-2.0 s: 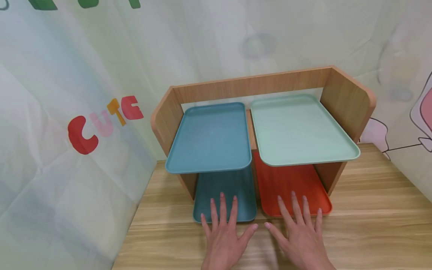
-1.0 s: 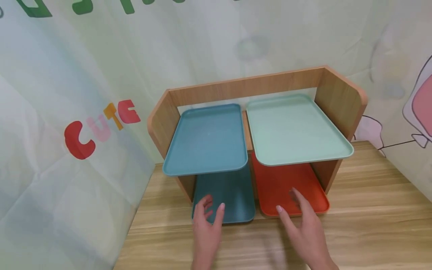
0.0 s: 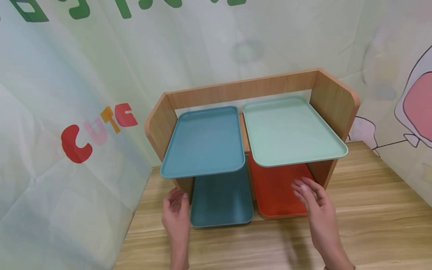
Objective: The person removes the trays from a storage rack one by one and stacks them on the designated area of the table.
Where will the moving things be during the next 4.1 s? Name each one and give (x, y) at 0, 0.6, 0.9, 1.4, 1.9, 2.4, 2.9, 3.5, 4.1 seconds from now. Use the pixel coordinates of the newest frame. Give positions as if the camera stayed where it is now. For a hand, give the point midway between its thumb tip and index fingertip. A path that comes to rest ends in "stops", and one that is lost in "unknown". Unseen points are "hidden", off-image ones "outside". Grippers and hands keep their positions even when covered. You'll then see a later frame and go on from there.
mint green tray: (290, 129) (290, 129) (290, 129) (290, 129) (290, 129) (289, 129) (290, 130) (297, 131) (300, 141)
left hand: (174, 190) (163, 184) (163, 178) stops
right hand: (292, 181) (297, 171) (297, 167) (298, 160) (298, 154) (300, 152) (302, 153) (308, 162) (322, 175)

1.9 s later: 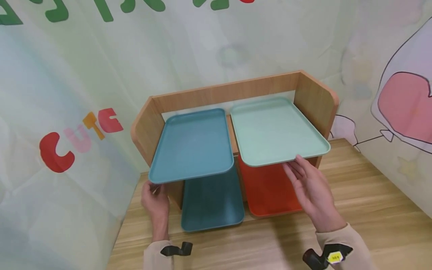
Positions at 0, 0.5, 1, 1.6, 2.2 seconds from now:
mint green tray: (275, 130) (275, 129) (276, 129) (282, 131) (285, 140)
right hand: (284, 153) (286, 151) (288, 151) (293, 160) (307, 172)

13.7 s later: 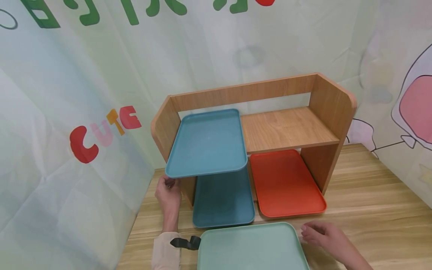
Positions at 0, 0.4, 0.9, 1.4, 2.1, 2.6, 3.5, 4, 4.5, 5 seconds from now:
blue tray: (209, 142) (209, 142) (209, 142) (209, 142) (209, 142) (209, 142) (208, 142) (211, 144) (212, 145) (217, 149)
right hand: (292, 226) (283, 210) (269, 195) (259, 183) (242, 166) (235, 161) (234, 160) (237, 162) (241, 163) (249, 166)

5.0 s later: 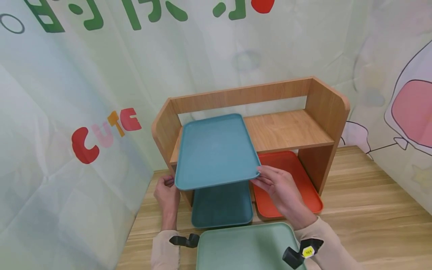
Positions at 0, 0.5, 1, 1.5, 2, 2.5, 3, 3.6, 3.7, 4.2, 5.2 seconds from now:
blue tray: (216, 150) (223, 154) (228, 158) (231, 164) (239, 170) (243, 178) (245, 189) (245, 204) (246, 207) (252, 219) (268, 238)
right hand: (247, 166) (259, 169) (272, 171) (280, 172) (291, 174) (298, 176) (300, 178) (301, 182) (301, 183) (304, 188) (311, 197)

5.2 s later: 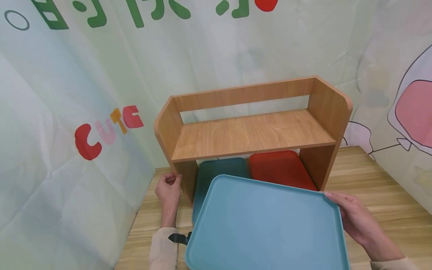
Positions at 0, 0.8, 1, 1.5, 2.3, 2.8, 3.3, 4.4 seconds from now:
blue tray: (268, 236) (273, 251) (271, 252) (264, 257) (255, 257) stops
right hand: (312, 196) (308, 208) (302, 210) (290, 215) (277, 217) stops

